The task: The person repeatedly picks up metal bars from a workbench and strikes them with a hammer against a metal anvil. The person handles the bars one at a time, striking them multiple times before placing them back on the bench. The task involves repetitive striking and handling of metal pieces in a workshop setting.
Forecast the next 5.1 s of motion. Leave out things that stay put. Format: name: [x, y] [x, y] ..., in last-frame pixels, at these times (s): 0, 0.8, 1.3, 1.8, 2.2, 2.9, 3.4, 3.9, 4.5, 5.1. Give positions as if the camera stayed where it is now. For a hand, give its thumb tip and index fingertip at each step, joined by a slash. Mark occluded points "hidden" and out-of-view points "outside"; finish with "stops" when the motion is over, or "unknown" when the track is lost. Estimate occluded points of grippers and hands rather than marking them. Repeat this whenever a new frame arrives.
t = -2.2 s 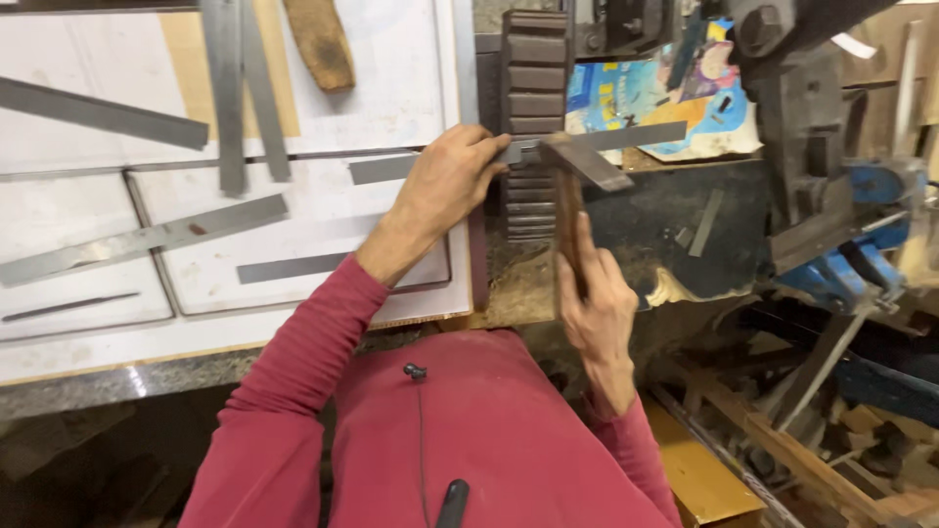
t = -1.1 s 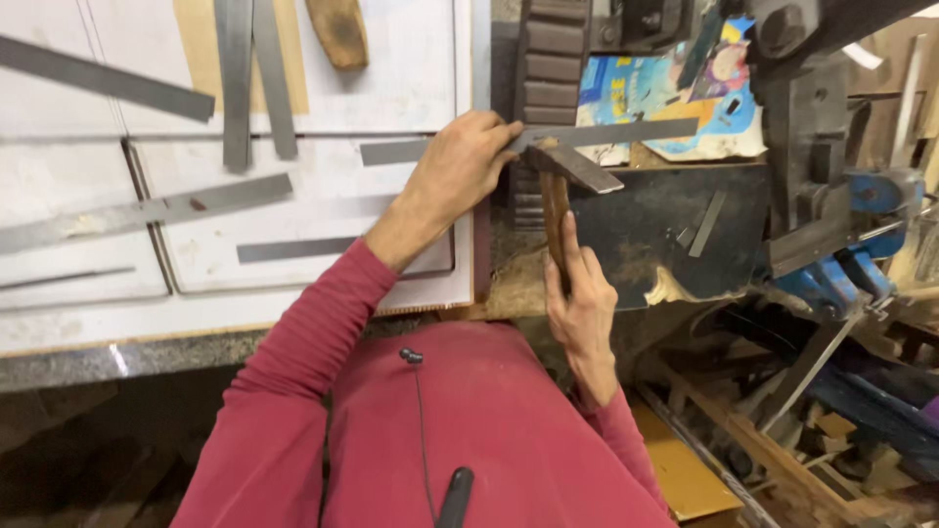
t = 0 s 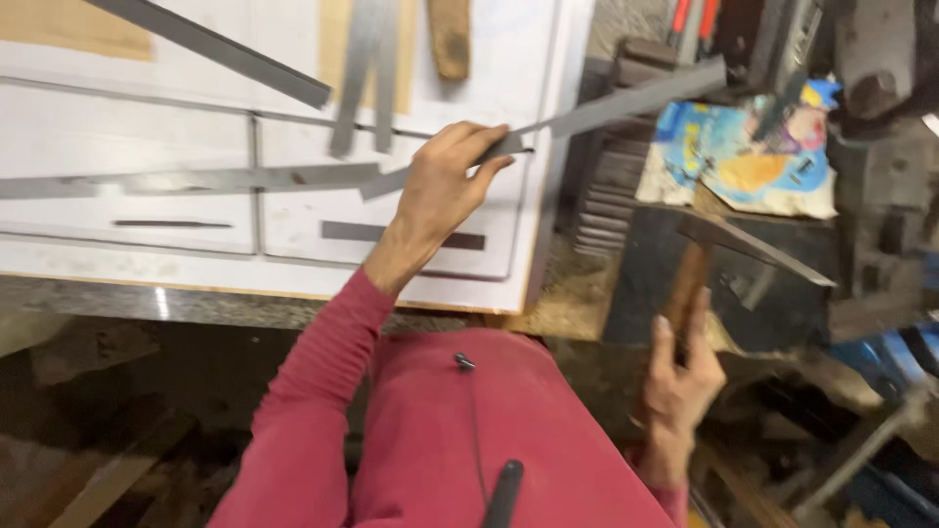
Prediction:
hammer with wooden handle: [682, 301] [646, 291] [641, 303] [690, 326] [686, 309] [701, 267] [679, 250] [673, 260] [680, 283] [670, 293]
gray steel strip with middle notch: [540, 132] [389, 76] stops
gray steel strip: [205, 44] [186, 38] [344, 41] [536, 120] [514, 148] [509, 159] [515, 155] [505, 162] [407, 193] [407, 193]
left hand: [509, 158]/[503, 128] [149, 32]/[139, 9] [282, 104]/[290, 90] [577, 136]/[576, 106] [567, 158]/[553, 149] [563, 165]/[566, 169] [567, 164]/[569, 169] [564, 163]/[566, 168] [436, 211]/[429, 224] [288, 86]/[273, 69]
right hand: [664, 320]/[709, 285] [630, 318]/[674, 278] [625, 328]/[667, 287] [671, 352]/[714, 315] [671, 336]/[712, 297] [674, 298]/[726, 263] [662, 284]/[702, 246] [656, 289]/[694, 250] [663, 306]/[701, 274] [654, 320]/[692, 284]

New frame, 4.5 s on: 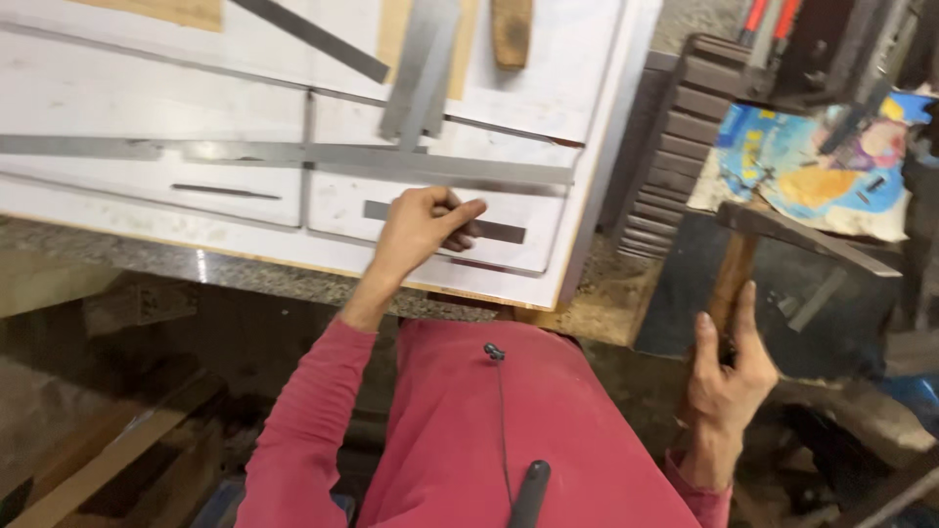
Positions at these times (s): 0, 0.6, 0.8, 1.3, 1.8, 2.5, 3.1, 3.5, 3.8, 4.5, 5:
hammer with wooden handle: [725, 293] [712, 303] [726, 314] [739, 314] [737, 310] [724, 295] [733, 291] [711, 263] [704, 256] [702, 279] [701, 299]
gray steel strip: [279, 18] [270, 21] [328, 78] [528, 166] [511, 135] [524, 153] [521, 162] [522, 160] [524, 160] [531, 155] [466, 121]
left hand: [475, 197]/[467, 209] [341, 59]/[328, 42] [393, 64]/[428, 50] [653, 157]/[658, 142] [476, 91]/[470, 81] [507, 153]/[471, 113] [488, 147]/[462, 131] [487, 147]/[459, 128] [490, 143]/[464, 131] [486, 142]/[459, 123] [392, 115]/[382, 112]
right hand: [704, 316]/[749, 286] [691, 330]/[737, 296] [704, 335]/[755, 303] [716, 342]/[769, 308] [713, 340]/[765, 305] [699, 329]/[746, 292] [706, 324]/[761, 289] [691, 299]/[736, 262] [684, 297]/[727, 260] [680, 307]/[725, 270] [680, 327]/[723, 293]

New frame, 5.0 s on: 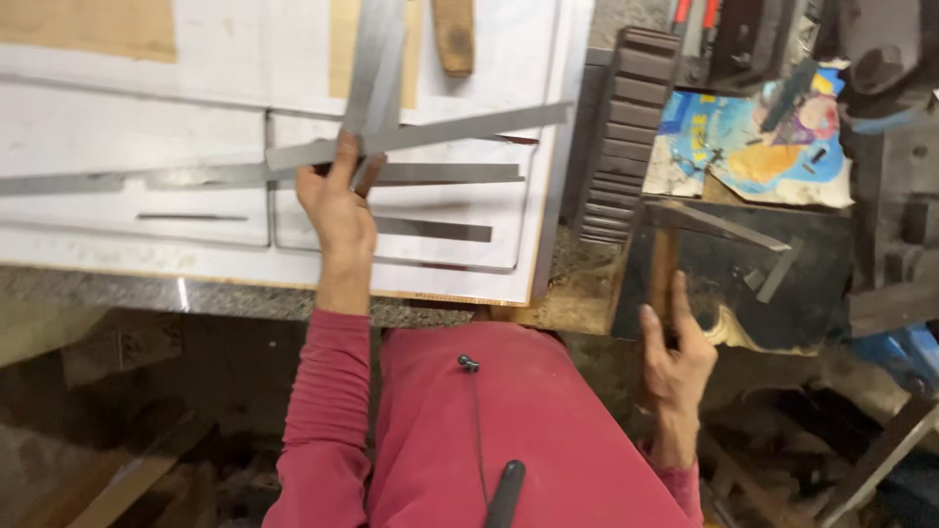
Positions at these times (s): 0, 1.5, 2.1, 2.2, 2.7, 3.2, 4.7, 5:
hammer with wooden handle: [662, 282] [699, 302] [700, 289] [691, 280] [668, 237] [669, 239] [644, 236] [656, 241]
gray steel strip: [420, 135] [323, 175] stops
dark notched steel strip: hidden outside [705, 167] [708, 167] [686, 147] [668, 138] [635, 133] [640, 131]
left hand: [346, 135]/[337, 133] [153, 31]/outside [596, 192]/[605, 161] [597, 193]/[608, 163] [599, 187]/[610, 159] [598, 183]/[611, 155] stops
right hand: [646, 310]/[681, 273] [673, 338]/[723, 303] [671, 317]/[720, 282] [664, 311]/[707, 273] [654, 276]/[692, 237] [648, 275]/[683, 236] [631, 276]/[660, 235] [639, 283]/[669, 243]

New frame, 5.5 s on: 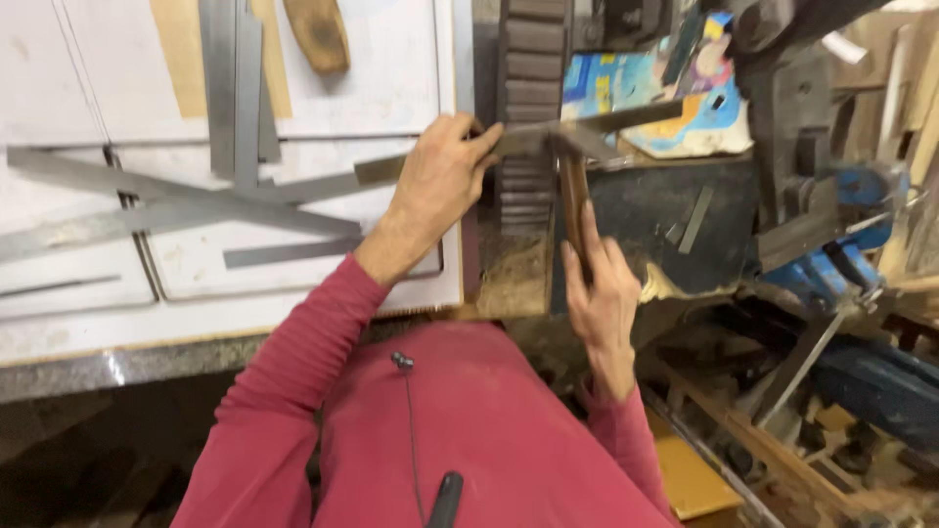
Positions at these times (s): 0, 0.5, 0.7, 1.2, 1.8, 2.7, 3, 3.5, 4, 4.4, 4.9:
hammer with wooden handle: [574, 208] [619, 272] [617, 253] [506, 327] stops
gray steel strip: [185, 194] [185, 194] [185, 194] [185, 194] [185, 194] [198, 204] [201, 201] [22, 103] outside stops
dark notched steel strip: [519, 141] [497, 159] [381, 211] outside outside outside outside outside outside outside outside
long notched steel strip: [26, 242] [26, 242] [26, 242] [26, 242] [26, 242] outside outside outside outside outside outside
worn wooden block: [317, 26] [317, 26] [317, 26] [317, 26] outside [287, 180] [244, 199] [244, 199] [251, 176] [172, 307] outside
left hand: [497, 165]/[504, 134] [468, 178]/[468, 143] [379, 217]/[365, 187] outside outside [25, 277]/[2, 237] [24, 269]/outside outside outside outside outside
right hand: [573, 248]/[596, 203] [616, 283]/[636, 246] [620, 255]/[636, 241] [340, 227]/[335, 190] [211, 46]/outside [260, 226]/[274, 204] [234, 243]/[228, 212] [17, 131]/[17, 85] [297, 184]/[297, 137] [225, 306]/[253, 258] outside/[46, 375]

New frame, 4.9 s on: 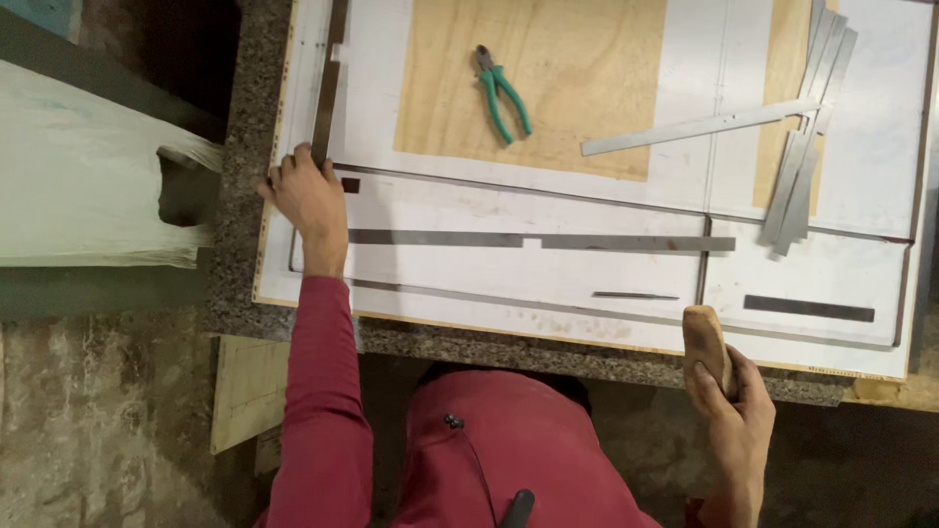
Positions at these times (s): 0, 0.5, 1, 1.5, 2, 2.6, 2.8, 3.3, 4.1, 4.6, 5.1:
dark notched steel strip: [332, 66] [334, 90] stops
long notched steel strip: [531, 241] [541, 247] [519, 241] [514, 215] [510, 210] [511, 203] [508, 198] [506, 193] stops
worn wooden block: [709, 353] [649, 361] [673, 361] [688, 352] [621, 344] [632, 335] [662, 332] [768, 276] [638, 222] [621, 204] [595, 196]
left hand: [326, 162]/[304, 148] [480, 255]/[477, 233] [443, 238]/[451, 229] [451, 217]/[459, 197] [455, 213]/[463, 192] [435, 195]/[456, 193] [435, 190]/[456, 188] [434, 184]/[461, 178] [442, 192]/[464, 191] stops
right hand: [703, 364]/[725, 342] [660, 371]/[658, 356] [680, 367]/[673, 351] [689, 357]/[686, 340] [627, 350]/[629, 336] [629, 344]/[647, 328] [656, 342]/[677, 325] [735, 289]/[798, 277] [635, 252]/[661, 220] [602, 243]/[627, 213] [581, 231]/[611, 205]

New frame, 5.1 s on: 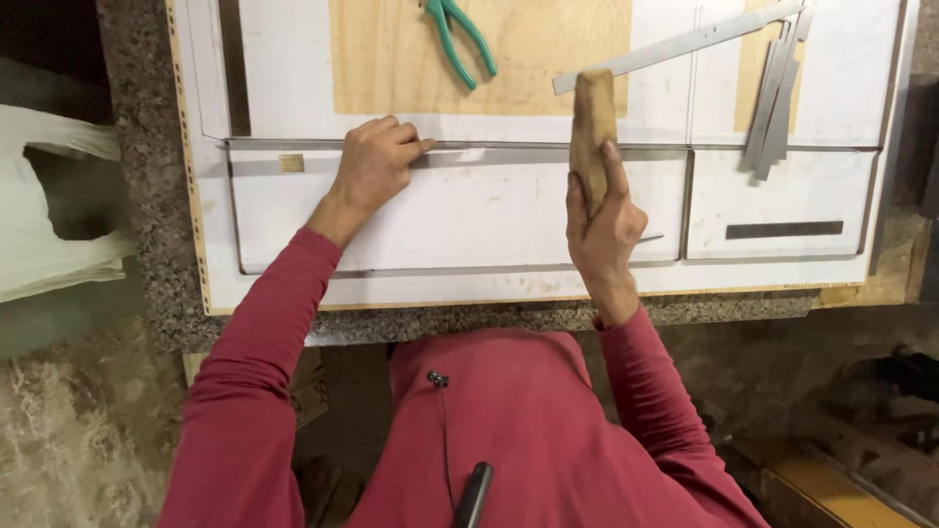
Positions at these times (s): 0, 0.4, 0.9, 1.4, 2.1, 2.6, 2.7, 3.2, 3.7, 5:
long notched steel strip: [469, 145] [470, 144] [470, 145] [460, 145] [470, 149] [451, 153] [460, 146] [452, 147] [450, 157] [451, 161]
worn wooden block: [593, 138] [594, 126] [573, 127] [523, 152] [503, 153] [472, 137] [457, 141] [453, 119] [406, 154] [344, 144]
left hand: [407, 150]/[430, 144] [414, 156]/[429, 151] [410, 147]/[427, 135] [407, 153]/[418, 148] [387, 149]/[401, 144] [384, 158]/[396, 154] [385, 161]/[396, 157] [360, 153]/[373, 149] [352, 160]/[363, 154] [218, 170]/[224, 148]
right hand: [570, 176]/[606, 143] [571, 178]/[603, 148] [559, 164]/[597, 126] [517, 192]/[527, 153] [500, 184]/[514, 142] [457, 181]/[467, 146] [456, 178]/[464, 147] [445, 168]/[465, 133] [420, 185]/[423, 143] [352, 189]/[355, 145]

